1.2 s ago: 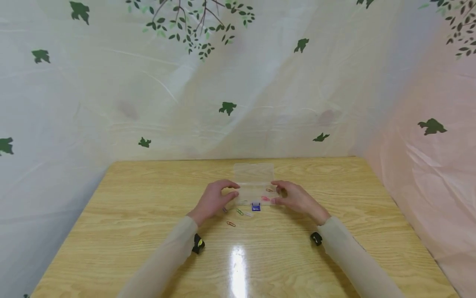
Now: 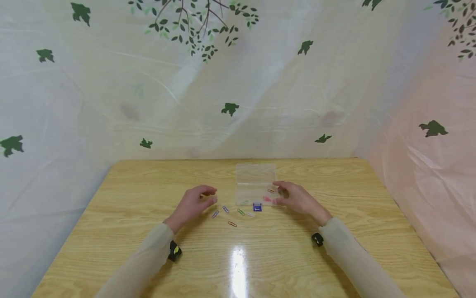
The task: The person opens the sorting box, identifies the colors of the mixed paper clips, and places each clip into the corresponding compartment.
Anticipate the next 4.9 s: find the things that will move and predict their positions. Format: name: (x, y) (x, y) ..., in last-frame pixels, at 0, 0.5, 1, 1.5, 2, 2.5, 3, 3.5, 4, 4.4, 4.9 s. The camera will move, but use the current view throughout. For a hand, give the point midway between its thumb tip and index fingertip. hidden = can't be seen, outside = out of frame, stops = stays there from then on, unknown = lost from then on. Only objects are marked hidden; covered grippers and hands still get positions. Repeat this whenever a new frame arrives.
yellow paper clip: (217, 207) (217, 207) (217, 207) (217, 207) (216, 207) (217, 204) (219, 199) (225, 196) (238, 193) (250, 190) (258, 187)
left hand: (217, 195) (216, 202) (216, 205) (214, 206) (213, 207) (216, 204) (217, 198) (224, 195) (236, 192) (248, 189) (257, 186)

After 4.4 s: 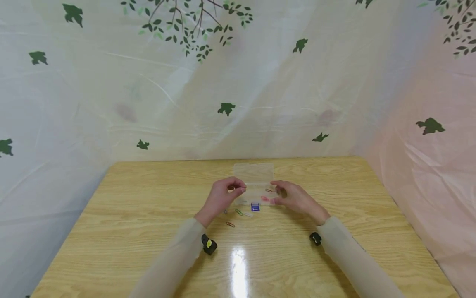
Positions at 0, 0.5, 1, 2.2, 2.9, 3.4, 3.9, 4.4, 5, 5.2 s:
yellow paper clip: (247, 190) (256, 187) (260, 186) (258, 190) stops
left hand: (245, 189) (254, 185) (259, 185) (261, 185) (254, 182) (240, 187) (230, 198) (220, 205) (217, 211) (216, 213)

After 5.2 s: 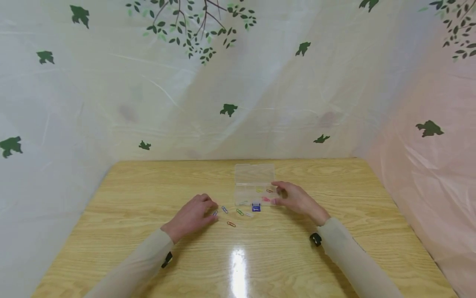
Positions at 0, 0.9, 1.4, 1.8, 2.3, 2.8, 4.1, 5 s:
blue paper clip: (214, 214) (215, 216) (216, 214) (220, 211) (225, 207) (236, 200) (253, 191) (252, 189)
left hand: (218, 213) (216, 218) (217, 215) (219, 212) (224, 207) (234, 201) (252, 189) (254, 188)

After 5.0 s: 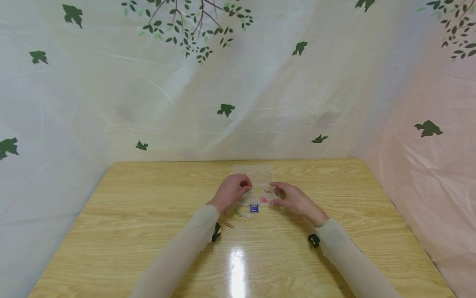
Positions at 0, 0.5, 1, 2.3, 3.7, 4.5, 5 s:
left hand: (252, 188) (252, 187) (254, 188) (242, 204) (233, 220) (233, 225) (231, 225)

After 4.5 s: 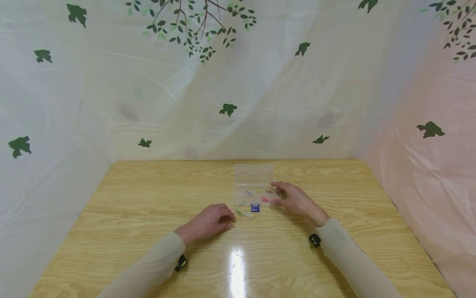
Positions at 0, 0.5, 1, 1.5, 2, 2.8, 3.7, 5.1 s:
red paper clip: (231, 225) (230, 225) (229, 223) (236, 215) (245, 209) (261, 196) (268, 189) (269, 193)
left hand: (234, 224) (232, 224) (230, 222) (236, 215) (245, 209) (260, 195) (268, 188) (263, 186)

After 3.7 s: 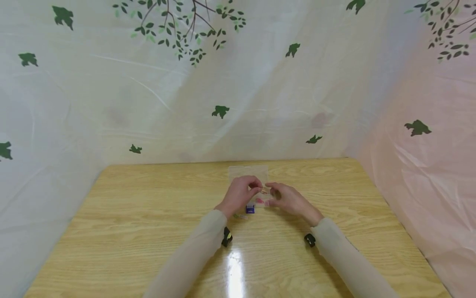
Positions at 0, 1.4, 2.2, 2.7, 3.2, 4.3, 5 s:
left hand: (263, 188) (258, 187) (236, 190) (234, 204) (236, 218) stops

